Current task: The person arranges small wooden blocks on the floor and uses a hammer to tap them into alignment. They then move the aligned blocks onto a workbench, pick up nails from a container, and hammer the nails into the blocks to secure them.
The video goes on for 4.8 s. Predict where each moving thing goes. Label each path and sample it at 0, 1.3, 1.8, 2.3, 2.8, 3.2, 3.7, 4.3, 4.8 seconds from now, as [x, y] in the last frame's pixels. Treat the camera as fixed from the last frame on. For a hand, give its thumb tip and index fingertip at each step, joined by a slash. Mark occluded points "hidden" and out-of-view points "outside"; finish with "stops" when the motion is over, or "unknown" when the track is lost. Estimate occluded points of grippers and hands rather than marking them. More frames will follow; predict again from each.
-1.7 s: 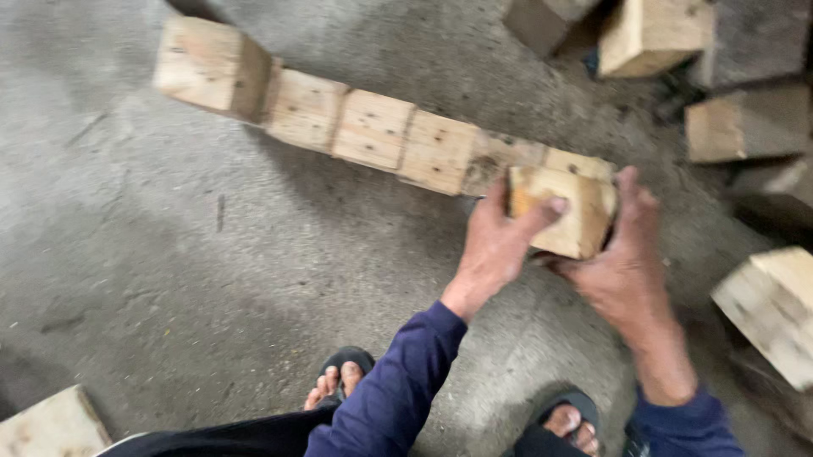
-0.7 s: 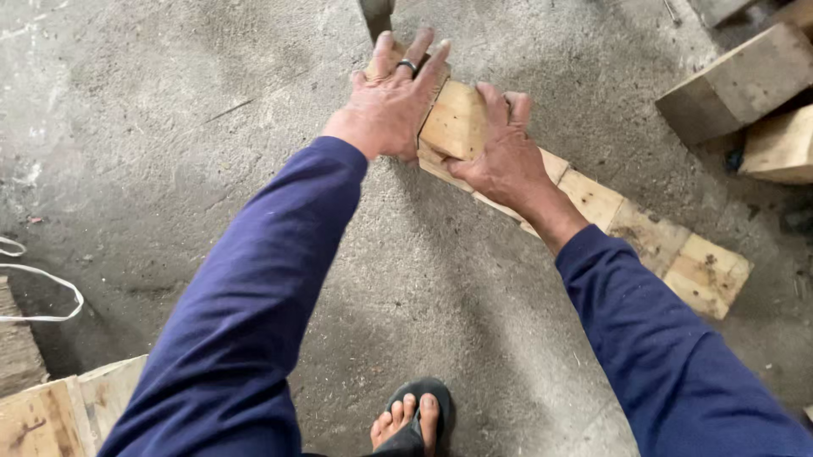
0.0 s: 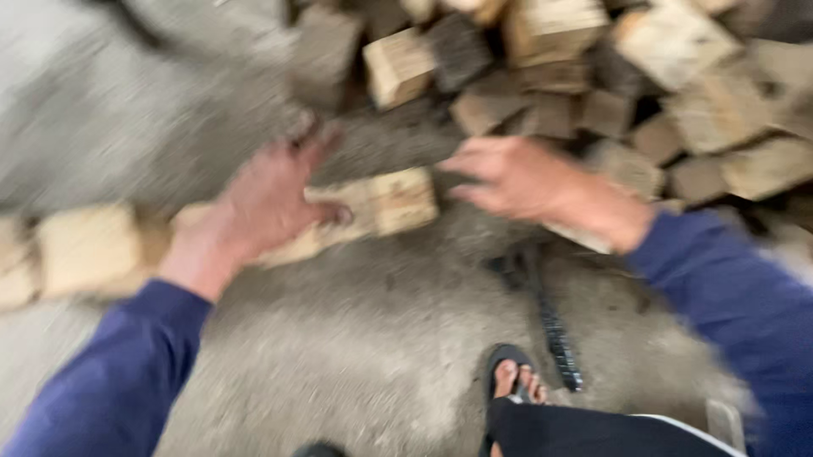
tan wooden block: hidden outside [416, 147] [233, 224] [222, 215] [205, 216] [206, 219] [210, 231] [210, 231]
pale wooden block with nail holes: [288, 236] [288, 236] [288, 236] [288, 236] [288, 236] [288, 236] [288, 236] [277, 223] [300, 229]
gray stained wooden block: [349, 209] [349, 209] [349, 209] [349, 209] [349, 209] [349, 209] [349, 209] [349, 209] [367, 214]
left hand: [352, 223]/[337, 126] [438, 167]/[427, 156] [417, 172]/[370, 126] [177, 237]/[186, 264] [161, 280]/[184, 257] [136, 299]/[155, 256] [222, 281]/[191, 278] [324, 239]/[324, 179] [326, 250]/[332, 176]
right hand: [460, 196]/[446, 166] outside [439, 170]/[440, 98] [307, 258]/[302, 243] [244, 273]/[215, 180] [230, 262]/[218, 184] [228, 270]/[205, 178] [396, 249]/[370, 155] [426, 237]/[414, 165]

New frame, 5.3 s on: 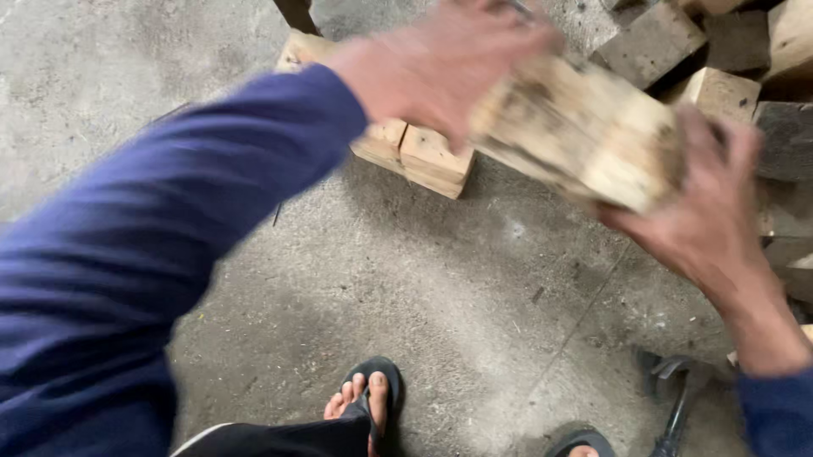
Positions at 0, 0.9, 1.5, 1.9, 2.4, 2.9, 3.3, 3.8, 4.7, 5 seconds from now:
pale wooden block with nail holes: [470, 95] [270, 22] hidden hidden hidden hidden hidden hidden hidden hidden
gray stained wooden block: [540, 117] [384, 76] stops
pale wooden block with dark knot: [629, 155] [442, 102] [454, 110] stops
wooden block with reddish streaks: outside outside outside outside outside [644, 292] [651, 295] [619, 267] [570, 251] [565, 237]
pale wooden block: outside outside outside outside outside outside outside outside [624, 288] [621, 286]
black-handled claw hammer: [676, 424] [676, 424] [676, 424] [676, 424] [676, 424] [676, 424] [671, 417] [656, 397] stops
left hand: [451, 152]/[546, 50] [336, 160]/[390, 14] [653, 340]/[762, 370] [711, 417]/[736, 355] [731, 403]/[778, 315] [622, 320]/[666, 260] [640, 309]/[678, 245] [584, 304]/[664, 257] [556, 304]/[598, 224] [582, 307]/[643, 242]
right hand: [592, 229]/[669, 115] [427, 175]/[472, 50] [675, 363]/[711, 330] [808, 406]/outside outside [650, 415]/[687, 408] [654, 434]/[678, 435] outside [661, 279]/[655, 274] [665, 269]/[662, 266]

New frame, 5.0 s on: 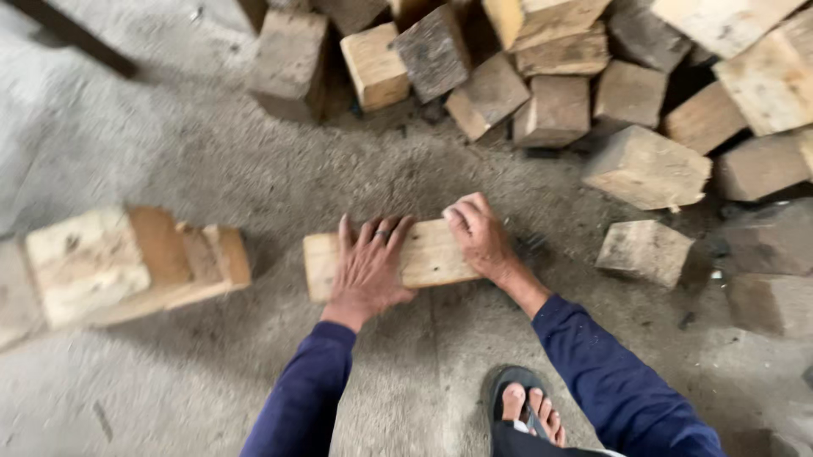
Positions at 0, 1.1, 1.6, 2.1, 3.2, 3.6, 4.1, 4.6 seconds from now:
wooden block with reddish streaks: [346, 263] [279, 302] [286, 300] stops
pale wooden block: [438, 251] [381, 266] [383, 265] [366, 266] [362, 273] stops
yellowish wooden block with black marks: [540, 19] [497, 211] [458, 225] [469, 227] [466, 234] stops
black-handled claw hammer: [546, 303] [546, 303] [546, 303] [634, 288] [722, 334] [527, 271] [528, 276] [523, 291]
left hand: [413, 299]/[409, 216] [359, 324]/[336, 246] [433, 302]/[385, 205] [455, 286]/[422, 203] [450, 277]/[417, 202] [443, 259]/[421, 196] [452, 275]/[412, 205] [456, 285]/[419, 209]
right hand: [450, 218]/[452, 213] [477, 253]/[521, 206] [531, 324]/[569, 281] [623, 355]/[603, 343] [636, 307]/[610, 324] [534, 306]/[532, 315] [525, 317]/[524, 319] [530, 322]/[528, 317]

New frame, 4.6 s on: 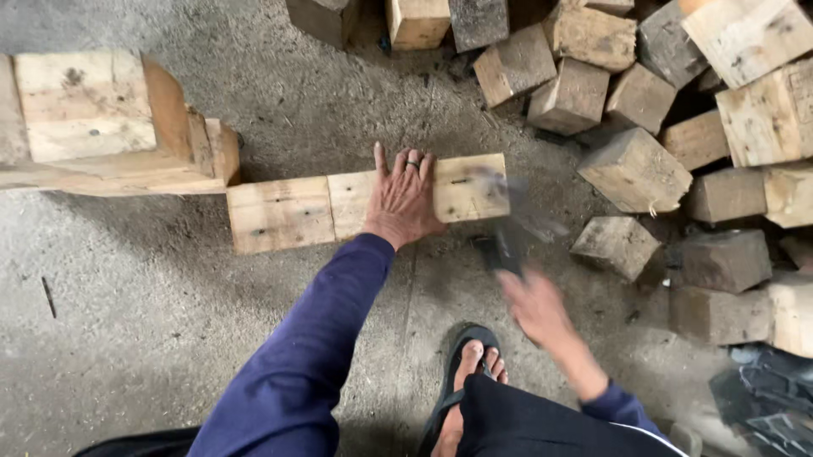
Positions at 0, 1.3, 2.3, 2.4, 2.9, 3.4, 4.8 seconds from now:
pale wooden block: [358, 203] [388, 195] stops
rough beige wooden block: [635, 171] [641, 171] [318, 217] [367, 266] [474, 264] [480, 266] [508, 235]
black-handled claw hammer: [512, 248] [568, 340] hidden hidden [544, 310] [568, 325] [773, 432]
left hand: [447, 234]/[429, 152] [419, 171]/[401, 100] [280, 238]/[295, 218] [328, 285]/[334, 276] [446, 297]/[403, 242] [452, 306]/[428, 230] [481, 270]/[455, 200]
right hand: [514, 273]/[511, 271] [630, 195]/[669, 147] [391, 164]/[361, 185] [426, 221]/[400, 235] [540, 304]/[546, 297] [569, 369]/[575, 380] [769, 436]/[664, 383]

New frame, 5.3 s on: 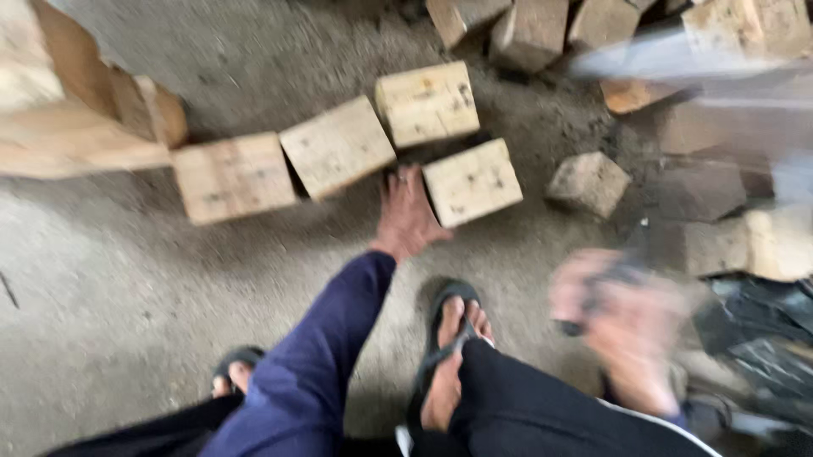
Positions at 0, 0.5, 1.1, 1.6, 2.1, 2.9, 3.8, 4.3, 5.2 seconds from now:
pale wooden block: [337, 146] [337, 146] [337, 146] [337, 146] [337, 146] [321, 166] [334, 154] [347, 146] [347, 146]
yellowish wooden block with black marks: [427, 104] [427, 104] [427, 104] [427, 104] [427, 104] [427, 104] [427, 104] [413, 111] [444, 136]
rough beige wooden block: [471, 183] [473, 192] [465, 182] [479, 184] [249, 175] [197, 179] [235, 151] stops
black-handled claw hammer: [642, 216] [573, 233] [523, 233] [558, 278] [538, 307] stops
left hand: [448, 241]/[414, 170] [451, 248]/[416, 176] [452, 240]/[416, 171] [469, 233]/[454, 151] [247, 236]/[228, 122] [183, 213]/[138, 196] [199, 185]/[211, 190] [388, 207]/[387, 139] [455, 198]/[471, 120]
right hand: [609, 303]/[586, 315] [552, 277]/[540, 290] [519, 282]/[512, 296] [547, 317]/[550, 333] [422, 250]/[430, 205] [350, 214]/[306, 131] [350, 201]/[340, 113] [430, 159]/[405, 91] [665, 80]/[713, 38]

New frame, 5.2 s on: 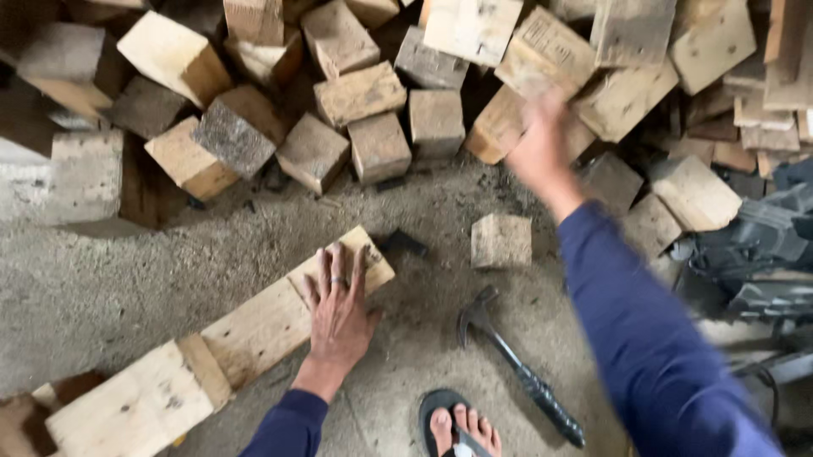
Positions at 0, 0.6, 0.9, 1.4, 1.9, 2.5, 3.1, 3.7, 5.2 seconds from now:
rough beige wooden block: [137, 406] [137, 406] [137, 406] [137, 406] outside outside stops
yellowish stamped wooden block: [546, 57] [527, 115] [467, 242] [285, 320] [265, 331] [253, 324] [253, 324] [253, 324] [231, 350]
cream wooden block: [695, 193] [695, 193] [695, 193] [695, 193] [695, 193] [695, 193] [695, 193] [738, 195] [365, 271]
left hand: [383, 314]/[357, 246] [390, 326]/[357, 253] [450, 346]/[369, 244] [294, 418]/[236, 285] [234, 428]/[158, 333] [250, 419]/[202, 298] [496, 391]/[493, 339] [435, 348]/[431, 303] [363, 343]/[312, 250]
right hand: [502, 130]/[515, 86] [532, 161]/[572, 100] [487, 286]/[502, 244] [349, 362]/[276, 276] [311, 358]/[227, 315] [322, 366]/[307, 300] [639, 239]/[658, 219] [716, 217]/[765, 194] [350, 204]/[347, 207]

